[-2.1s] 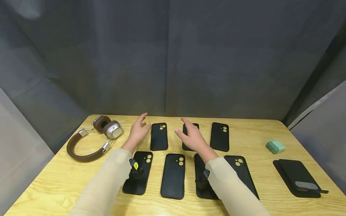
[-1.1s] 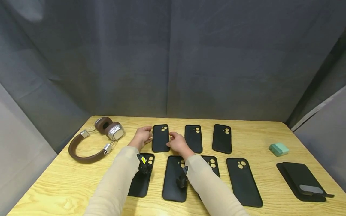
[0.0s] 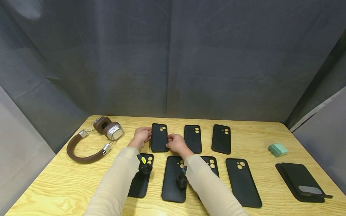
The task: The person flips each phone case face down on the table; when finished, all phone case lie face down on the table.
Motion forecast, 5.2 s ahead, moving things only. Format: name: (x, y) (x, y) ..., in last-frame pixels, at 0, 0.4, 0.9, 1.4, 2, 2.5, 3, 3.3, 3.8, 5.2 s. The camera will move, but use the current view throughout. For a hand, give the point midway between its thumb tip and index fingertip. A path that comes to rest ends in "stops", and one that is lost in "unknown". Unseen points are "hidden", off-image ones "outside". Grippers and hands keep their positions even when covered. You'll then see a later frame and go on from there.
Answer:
black phone case: (159, 138) (157, 137) (158, 135) (160, 135) (165, 136) (165, 137) (167, 136) (166, 137) (167, 135) (161, 135)
left hand: (157, 130) (156, 128) (160, 125) (163, 125) (169, 127) (170, 127) (172, 127) (173, 128) (171, 130) (159, 132)
right hand: (172, 140) (169, 141) (167, 142) (168, 140) (171, 139) (174, 136) (170, 132) (169, 134) (173, 133) (173, 135)

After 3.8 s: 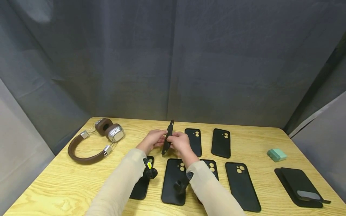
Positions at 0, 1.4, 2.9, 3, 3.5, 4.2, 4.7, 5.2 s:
black phone case: (168, 137) (162, 137) (161, 141) stops
left hand: (172, 132) (160, 134) (161, 140) (161, 140) (161, 136) (176, 132) (188, 135) (190, 137)
right hand: (174, 136) (174, 138) (173, 142) (173, 142) (175, 140) (191, 133) (205, 137) (205, 141)

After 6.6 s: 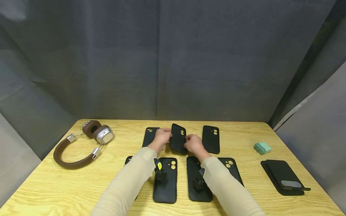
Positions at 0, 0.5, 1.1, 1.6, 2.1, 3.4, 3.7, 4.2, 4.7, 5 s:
black phone case: (178, 139) (175, 138) (176, 139) (176, 139) (178, 139) (178, 131) (178, 131) (180, 137) (181, 140) (180, 141)
left hand: (177, 131) (177, 129) (180, 130) (180, 130) (183, 130) (179, 132) (178, 132) (179, 137) (179, 140) (179, 141)
right hand: (190, 140) (184, 141) (183, 143) (183, 137) (182, 138) (187, 133) (189, 134) (193, 138) (193, 142) (192, 143)

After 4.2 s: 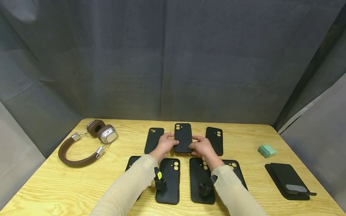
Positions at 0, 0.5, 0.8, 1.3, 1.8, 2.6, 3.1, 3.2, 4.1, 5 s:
left hand: (182, 138) (182, 141) (182, 141) (182, 142) (182, 141) (180, 136) (187, 134) (190, 133) (206, 138) (211, 143)
right hand: (196, 139) (196, 144) (195, 144) (194, 144) (194, 144) (194, 143) (201, 138) (205, 137) (226, 138) (226, 145)

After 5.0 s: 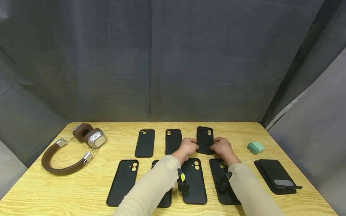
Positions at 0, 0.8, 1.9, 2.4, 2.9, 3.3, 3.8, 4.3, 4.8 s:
black phone case: (205, 140) (203, 140) (197, 140) (198, 140) (198, 140) (198, 140) (199, 140) (199, 139) (200, 134)
left hand: (202, 143) (200, 140) (199, 134) (203, 134) (203, 134) (204, 134) (204, 134) (202, 134) (199, 138)
right hand: (217, 143) (214, 145) (205, 147) (205, 147) (208, 142) (208, 141) (204, 142) (205, 142) (208, 137)

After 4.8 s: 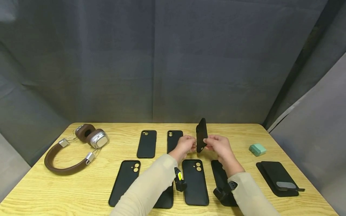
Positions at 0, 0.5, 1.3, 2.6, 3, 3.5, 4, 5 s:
black phone case: (202, 135) (201, 132) (203, 141) stops
left hand: (200, 139) (201, 138) (202, 144) (202, 146) (197, 142) (173, 147) (137, 157) (127, 168)
right hand: (210, 138) (212, 137) (217, 145) (217, 149) (213, 141) (187, 147) (160, 161) (141, 177)

